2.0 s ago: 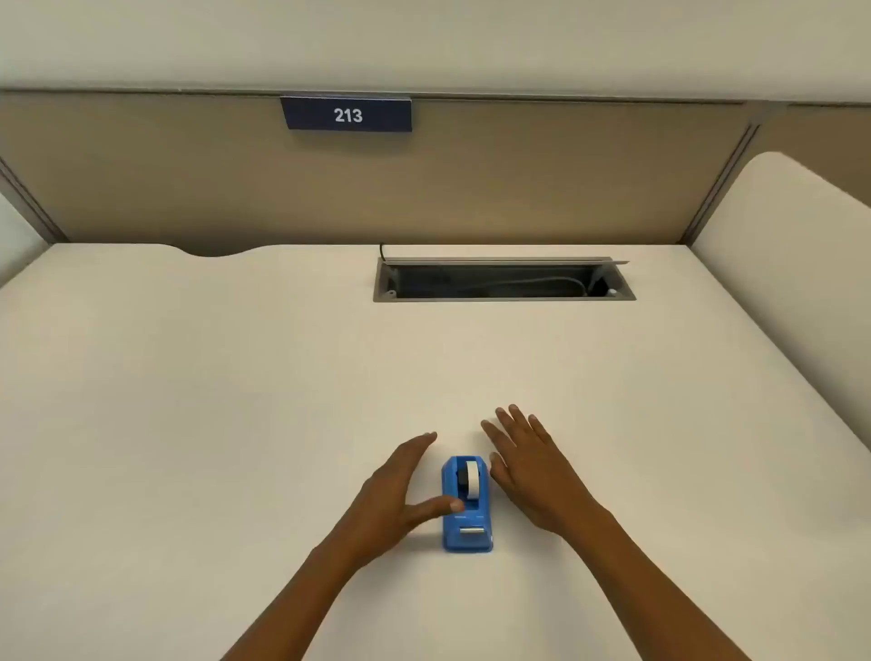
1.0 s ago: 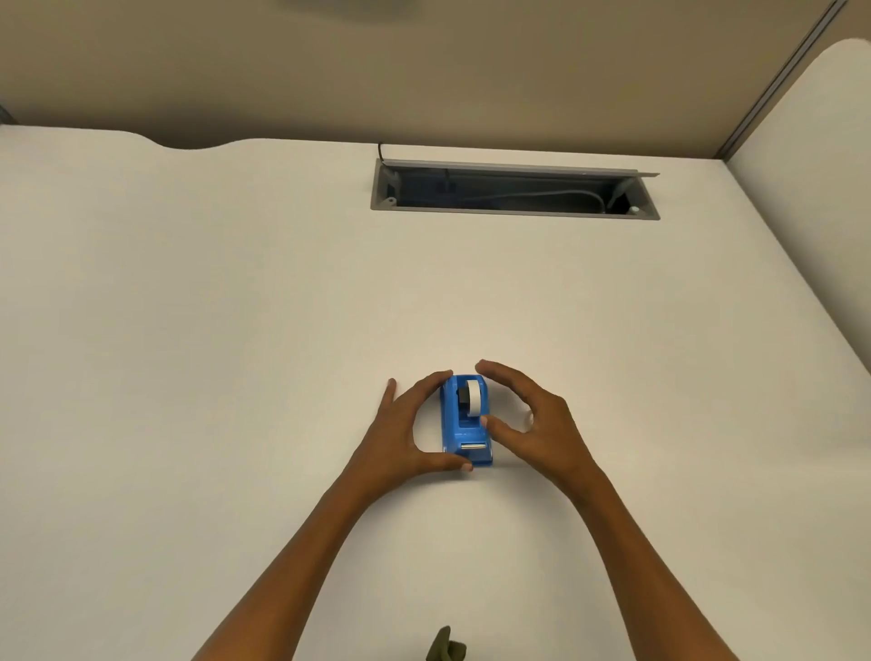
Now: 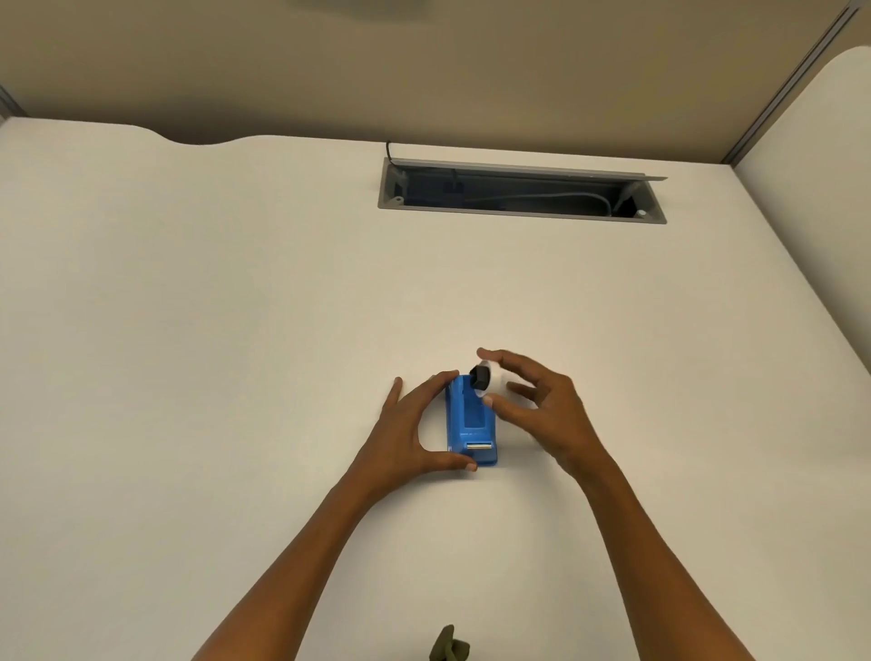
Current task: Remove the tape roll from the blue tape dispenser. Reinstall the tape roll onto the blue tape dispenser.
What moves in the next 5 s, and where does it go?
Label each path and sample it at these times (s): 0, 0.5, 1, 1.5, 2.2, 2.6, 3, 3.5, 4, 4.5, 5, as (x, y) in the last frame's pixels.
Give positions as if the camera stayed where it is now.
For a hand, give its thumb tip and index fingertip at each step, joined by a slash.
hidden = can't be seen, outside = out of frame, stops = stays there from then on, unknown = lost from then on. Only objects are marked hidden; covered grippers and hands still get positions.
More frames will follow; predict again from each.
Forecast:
small white tape roll: (491, 377) (491, 371) (499, 372) (495, 369) (504, 326) (484, 312) (473, 313) stops
black tape spool: (479, 376) (478, 371) (484, 370) (481, 368) (468, 368) (460, 367) (455, 366) (456, 366) (470, 376) stops
left hand: (484, 461)/(462, 369) (466, 374)/(472, 351) (484, 378)/(487, 354) (477, 370)/(481, 343) (460, 364)/(470, 349) (453, 367)/(459, 352) (448, 369)/(454, 352) (449, 367)/(455, 350) (464, 375)/(467, 357) stops
right hand: (482, 397)/(482, 355) (485, 386)/(483, 349) (504, 357)/(483, 349) (496, 365)/(480, 349) (501, 349)/(512, 304) (473, 327)/(487, 297) (467, 333)/(479, 298) (468, 331)/(481, 295) (538, 392)/(551, 365) (524, 431)/(548, 402) (536, 419)/(552, 388)

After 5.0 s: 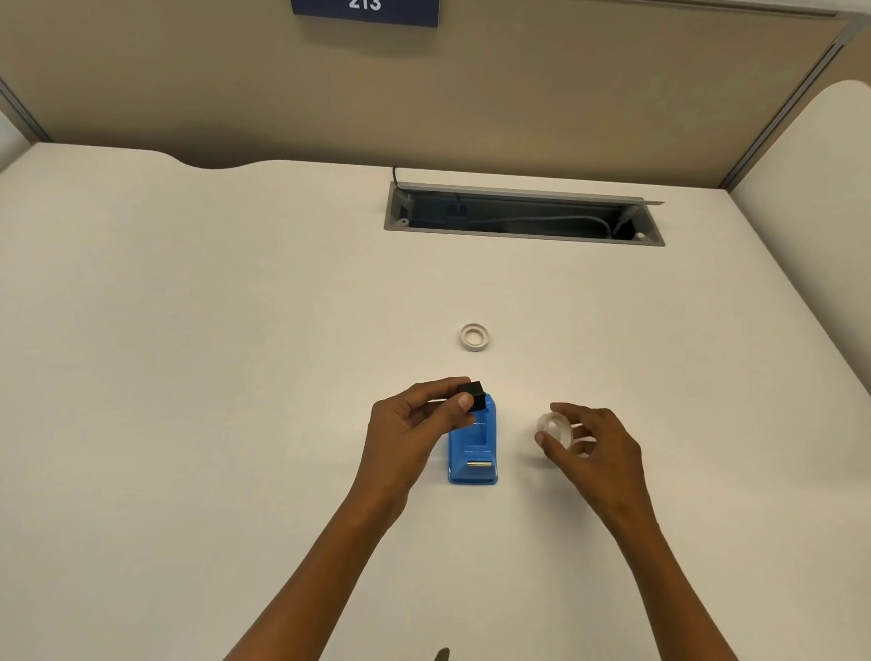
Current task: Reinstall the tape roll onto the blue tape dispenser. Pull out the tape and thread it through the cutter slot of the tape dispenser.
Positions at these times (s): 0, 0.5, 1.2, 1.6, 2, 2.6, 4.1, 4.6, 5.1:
black tape spool: (472, 395) (480, 399) (487, 400) (496, 402) (492, 402) (489, 401) (472, 407) stops
larger clear tape roll: (554, 432) (533, 403) (519, 408) (513, 400) (505, 398) (503, 400) (482, 402) stops
left hand: (468, 395)/(470, 376) (476, 401)/(478, 381) (484, 403)/(483, 379) (489, 408)/(486, 384) (484, 406)/(482, 383) (488, 407)/(485, 385) (472, 428)/(466, 386) (472, 434)/(460, 383) (472, 433)/(458, 384)
right hand: (537, 436)/(552, 405) (524, 424)/(536, 374) (520, 417)/(525, 382) (504, 425)/(514, 366) (504, 428)/(508, 365) (497, 432)/(503, 370) (473, 423)/(481, 378) stops

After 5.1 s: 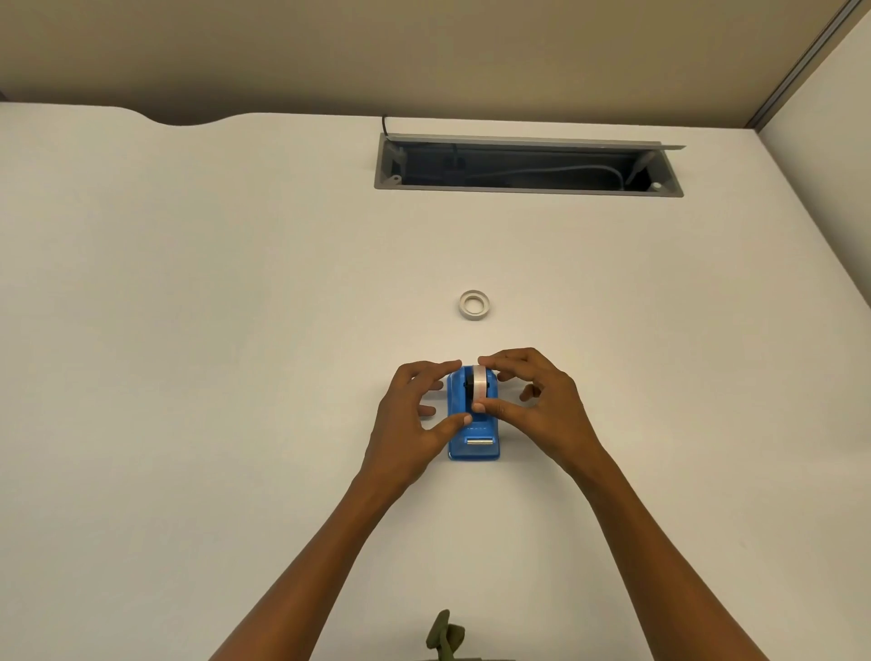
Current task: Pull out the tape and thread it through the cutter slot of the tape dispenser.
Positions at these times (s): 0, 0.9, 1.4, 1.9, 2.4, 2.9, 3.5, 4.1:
left hand: (472, 410)/(456, 359) (472, 403)/(468, 361) (479, 405)/(470, 362) (480, 402)/(476, 363) (479, 399)/(470, 358) (482, 404)/(475, 361) (476, 405)/(472, 364) (474, 396)/(470, 355)
right hand: (473, 399)/(479, 357) (513, 392)/(486, 381) (502, 383)/(481, 364) (508, 380)/(486, 362) (502, 382)/(482, 369) (477, 400)/(480, 361) (478, 371)/(479, 367) (501, 382)/(476, 378)

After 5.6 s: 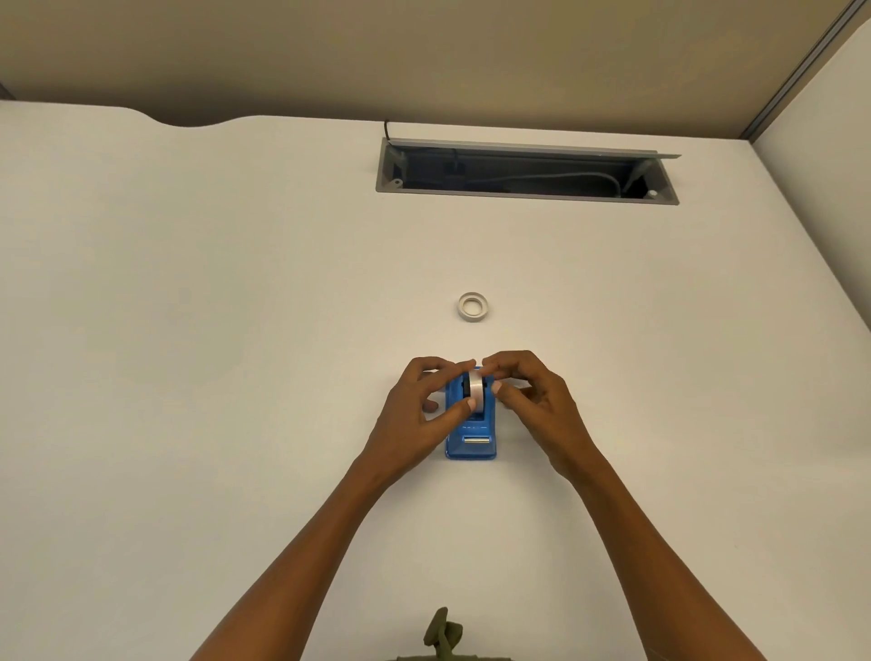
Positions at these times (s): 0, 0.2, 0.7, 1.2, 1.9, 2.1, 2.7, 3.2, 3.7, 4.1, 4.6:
left hand: (473, 395)/(473, 358) (472, 392)/(472, 357) (472, 409)/(466, 358) (479, 409)/(469, 361) (481, 411)/(466, 362) (482, 408)/(471, 361) stops
right hand: (495, 381)/(483, 368) (509, 391)/(478, 375) (472, 394)/(475, 366) (475, 396)/(476, 372) (475, 367)/(474, 366) (499, 377)/(480, 375) (479, 391)/(476, 368) (479, 367)/(476, 369) (497, 393)/(476, 376) (480, 383)/(478, 368) (482, 368)/(478, 358)

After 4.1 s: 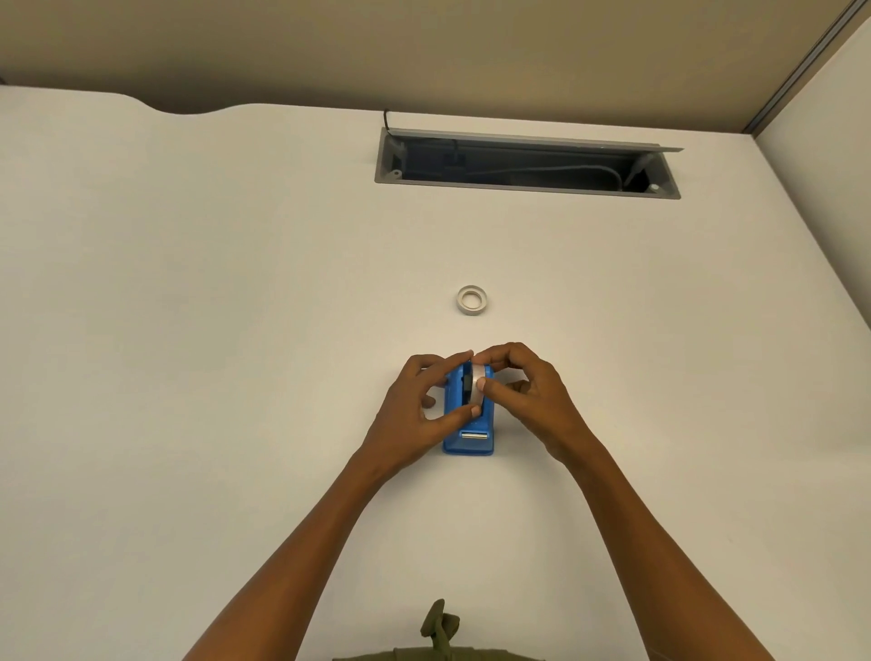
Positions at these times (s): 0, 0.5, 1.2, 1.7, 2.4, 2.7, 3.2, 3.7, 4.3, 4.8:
right hand: (479, 377)/(477, 362) (481, 361)/(477, 352) (479, 373)/(475, 362) (476, 390)/(475, 363) (480, 356)/(478, 351) (482, 388)/(473, 369) (479, 364)/(475, 361) (479, 360)/(477, 359) (482, 375)/(483, 364) (485, 363)/(481, 360)

